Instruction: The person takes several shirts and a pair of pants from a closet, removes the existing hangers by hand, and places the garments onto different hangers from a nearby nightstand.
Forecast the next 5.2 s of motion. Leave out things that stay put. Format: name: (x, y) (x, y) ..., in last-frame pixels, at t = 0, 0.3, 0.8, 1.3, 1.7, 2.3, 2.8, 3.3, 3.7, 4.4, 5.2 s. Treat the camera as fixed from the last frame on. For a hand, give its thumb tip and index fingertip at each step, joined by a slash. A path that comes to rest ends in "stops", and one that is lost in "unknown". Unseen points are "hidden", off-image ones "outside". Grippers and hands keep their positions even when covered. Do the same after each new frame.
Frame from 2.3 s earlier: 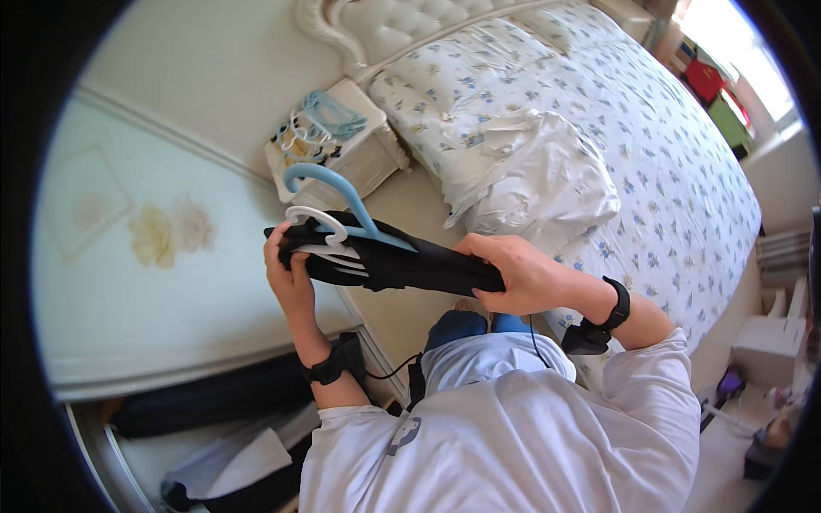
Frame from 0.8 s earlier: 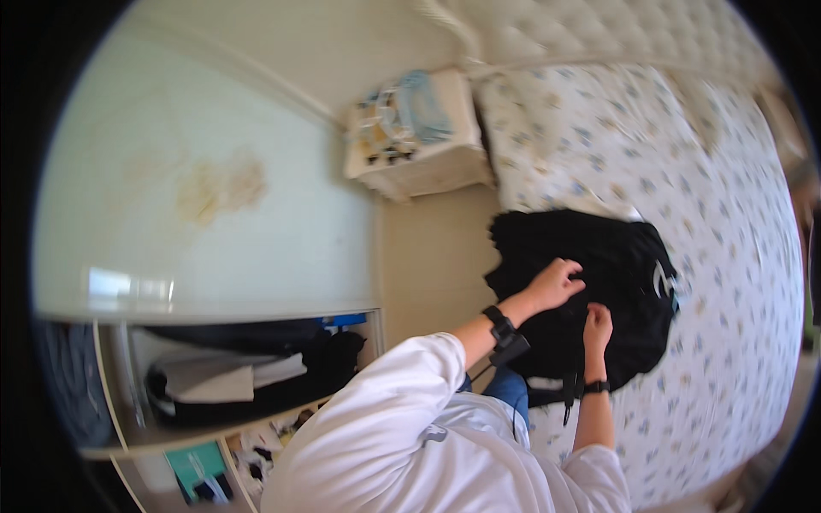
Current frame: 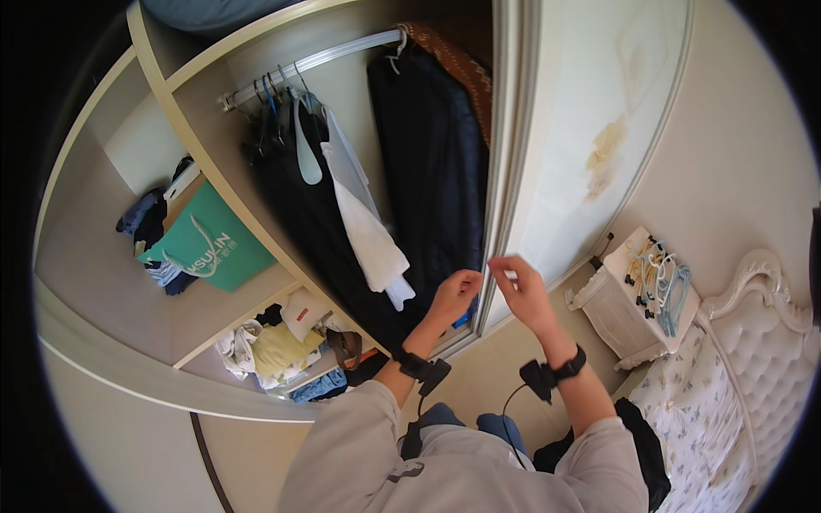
navy patterned shirt: (446, 173) (446, 173) (439, 165) (422, 166) (435, 170) (488, 249) (568, 350) (628, 477) outside hidden outside
black garment on a white hanger: (398, 167) (398, 167) (386, 96) (368, 99) (361, 108) (418, 149) (548, 303) (627, 421) (649, 468) (663, 487) (663, 487)
gold hanger with black tips: hidden hidden (400, 39) (371, 61) (379, 77) (463, 144) (663, 349) (680, 500) hidden hidden hidden
left hand: (479, 282)/(480, 277) (432, 214)/(432, 207) (415, 114)/(397, 104) (389, 110)/(382, 105) (379, 109)/(375, 105) (429, 112)/(423, 107) (598, 339)/(596, 306) (643, 483)/(656, 459) outside unknown
right hand: (499, 273)/(493, 262) (451, 134)/(461, 107) (416, 101)/(425, 84) (391, 105)/(396, 84) (422, 142)/(422, 106) (504, 251)/(510, 196) (609, 436)/(637, 387) outside unknown

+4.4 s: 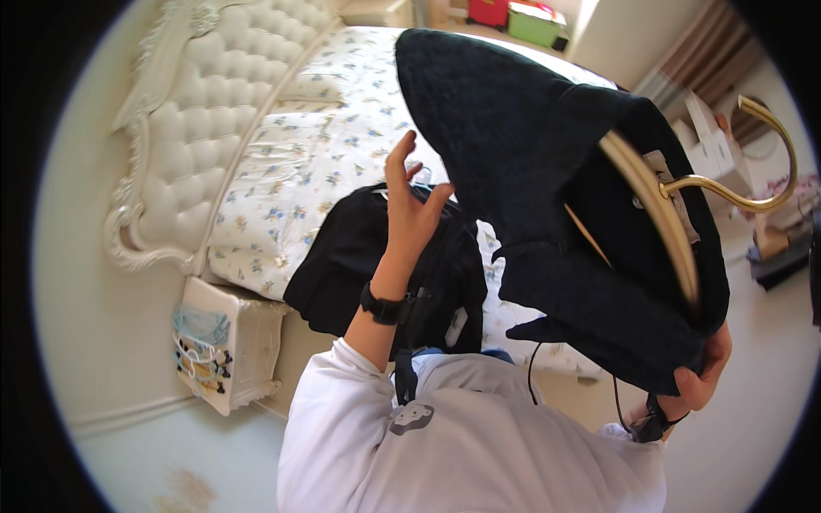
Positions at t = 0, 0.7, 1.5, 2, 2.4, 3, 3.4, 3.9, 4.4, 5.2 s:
navy patterned shirt: (552, 192) (362, 241) (383, 264) (385, 267) (394, 268) (393, 264) (400, 265) (399, 275) stops
gold hanger with black tips: (654, 205) (398, 130) (412, 227) (417, 222) stops
left hand: (458, 189)/(412, 138) (372, 259)/(355, 253) (408, 277)/(407, 275) (407, 280)/(406, 278) (418, 291)/(417, 298) (392, 282)/(395, 284) (394, 266)/(395, 267) (391, 323)/(386, 332) (389, 319)/(388, 324) (379, 331)/(392, 346)
right hand: (681, 376)/(702, 300) (512, 224)/(469, 186) (418, 257)/(412, 244) (420, 277)/(422, 270) (430, 261)/(432, 255) (434, 249)/(436, 245) (435, 252)/(436, 246) (432, 261)/(431, 249) (399, 332)/(403, 319) (405, 283)/(408, 285)

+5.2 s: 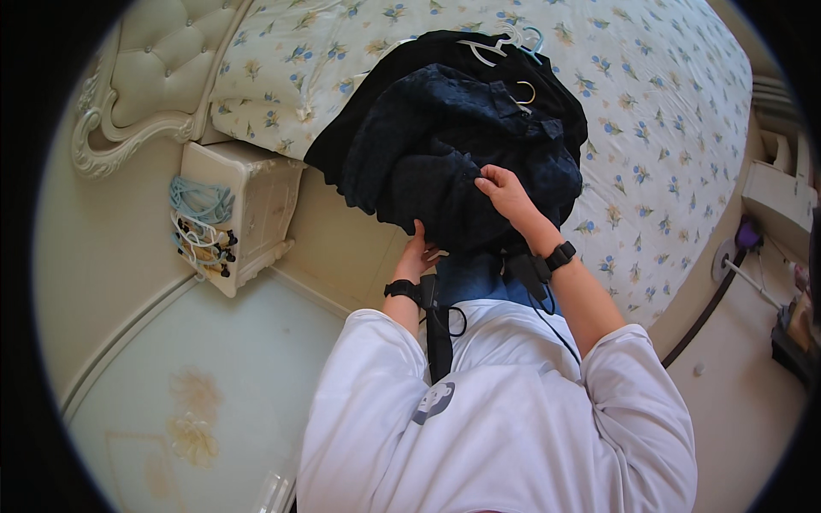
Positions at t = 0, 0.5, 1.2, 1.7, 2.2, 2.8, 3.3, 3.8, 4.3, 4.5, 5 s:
navy patterned shirt: (459, 156) (463, 153) (466, 150) (472, 149) (471, 148) (472, 154) (473, 166) (481, 174) (481, 196) (480, 196) (479, 188)
left hand: (420, 218)/(432, 234) (363, 190)/(378, 197) (467, 199)/(470, 191) (438, 182)/(446, 171) (453, 182)/(463, 186) (455, 164)/(450, 165) (500, 160)/(501, 151) (499, 157)/(503, 152) (506, 172)/(503, 164) (508, 171)/(503, 163) (461, 147)/(456, 131)
right hand: (476, 180)/(479, 182) (506, 180)/(506, 177) (490, 197)/(489, 198) (473, 201)/(477, 203) (469, 195)/(473, 184) (527, 159)/(528, 146) (520, 167)/(524, 154) (510, 163)/(515, 162) (513, 172)/(517, 171) (514, 173)/(515, 174) (532, 190)/(532, 185)

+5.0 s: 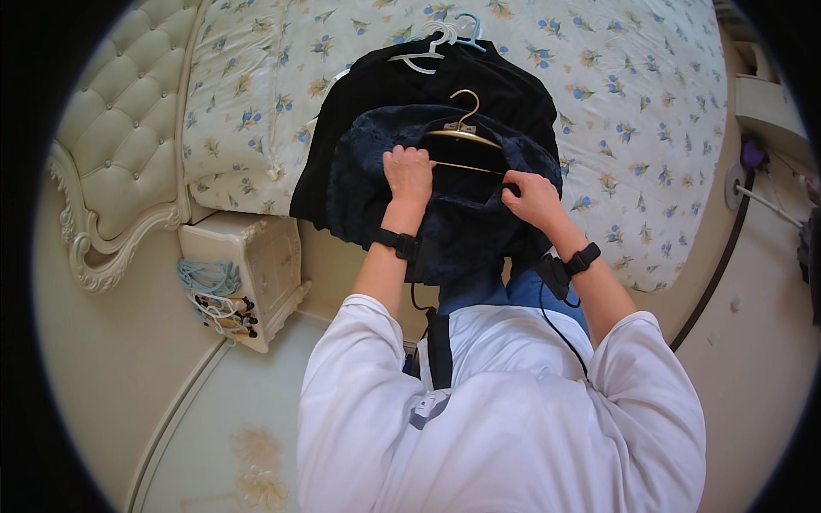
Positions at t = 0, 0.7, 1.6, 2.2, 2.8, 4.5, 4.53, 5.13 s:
navy patterned shirt: (455, 205) (463, 202) (478, 219) (397, 264) (298, 349) (219, 240) stops
gold hanger with black tips: (462, 135) (455, 175) (401, 459) (282, 467) (246, 448) (221, 396) (222, 396) (224, 371)
left hand: (428, 166)/(418, 151) (419, 172)/(417, 169) (365, 324)/(371, 330) (306, 381)/(323, 377) (259, 410)/(255, 414) (255, 381)/(263, 380) (257, 382)/(265, 381) (254, 355)/(262, 356)
right hand: (508, 193)/(508, 187) (545, 197)/(553, 177) (566, 171)/(535, 149) (398, 220)/(351, 200) (235, 370)/(210, 362) (253, 322)/(248, 316) (254, 322)/(248, 316) (236, 310)/(235, 305)

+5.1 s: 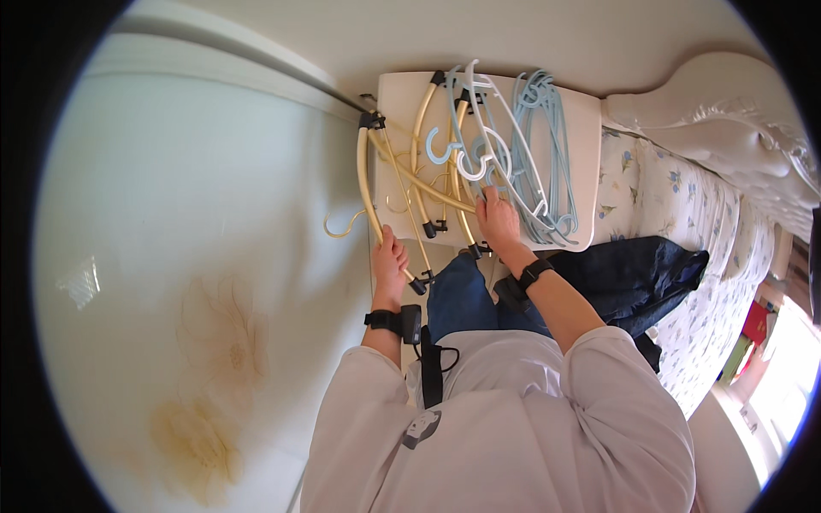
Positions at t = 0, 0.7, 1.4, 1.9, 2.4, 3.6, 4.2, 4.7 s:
gold hanger with black tips: (375, 205) (388, 154) (422, 145) (409, 149) (422, 137) stops
white plastic hanger: (500, 144) (500, 144) (500, 144) (500, 144) (500, 144) (550, 163) (575, 227) (655, 344)
light blue plastic hanger: (459, 144) (471, 155) (474, 156) (447, 157) (441, 163) (429, 178) (425, 166) (425, 166)
gold hanger with black tips: (421, 183) (399, 141) (432, 143) (430, 138) (430, 138) (430, 138) hidden hidden
left hand: (385, 225)/(393, 247) (421, 177)/(405, 178) (426, 187)/(409, 169) (420, 191)/(411, 165) (416, 186)/(414, 174) (425, 202)/(415, 205) (571, 206)/(573, 212) (651, 314)/(645, 314)
right hand: (479, 202)/(486, 198) (484, 223)/(489, 218) (459, 226)/(469, 216) (448, 240)/(457, 227) (445, 242)/(453, 228) (553, 206)/(542, 203) (561, 275)/(551, 268) (652, 354)/(648, 341)

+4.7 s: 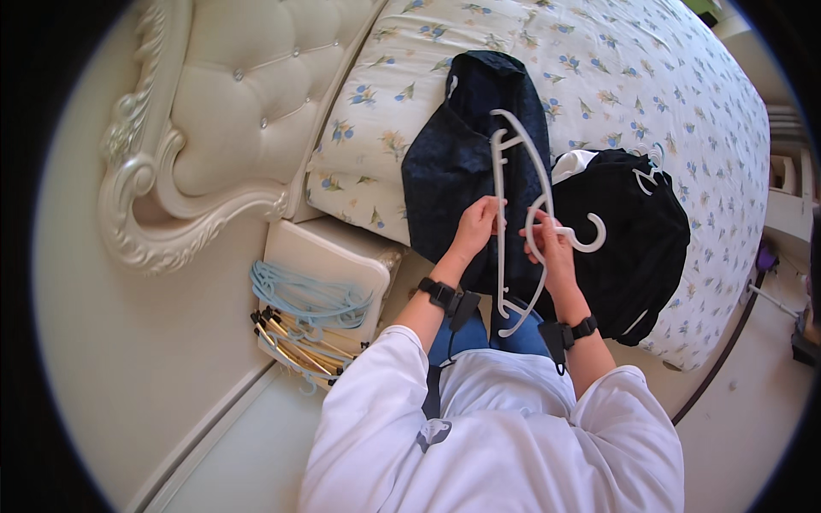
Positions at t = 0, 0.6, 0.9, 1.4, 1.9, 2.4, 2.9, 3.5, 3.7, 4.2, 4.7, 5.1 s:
navy patterned shirt: (468, 167) (485, 159) (473, 160) (483, 193) (478, 422) outside outside outside outside outside outside outside
white plastic hanger: (526, 221) (575, 195) (545, 198) (525, 241) (534, 466) outside outside outside outside outside outside outside
left hand: (497, 198)/(504, 199) (484, 154)/(467, 143) (458, 145)/(444, 153) (418, 224)/(422, 208) (443, 399)/(439, 400) outside outside outside outside outside outside outside
right hand: (552, 220)/(538, 212) (580, 218)/(569, 207) (557, 214)/(547, 205) (542, 229)/(531, 220) (566, 382)/(554, 371) (597, 450)/(579, 444) (577, 497)/(568, 493) outside outside outside (533, 486)/(520, 478) (516, 471)/(510, 466)

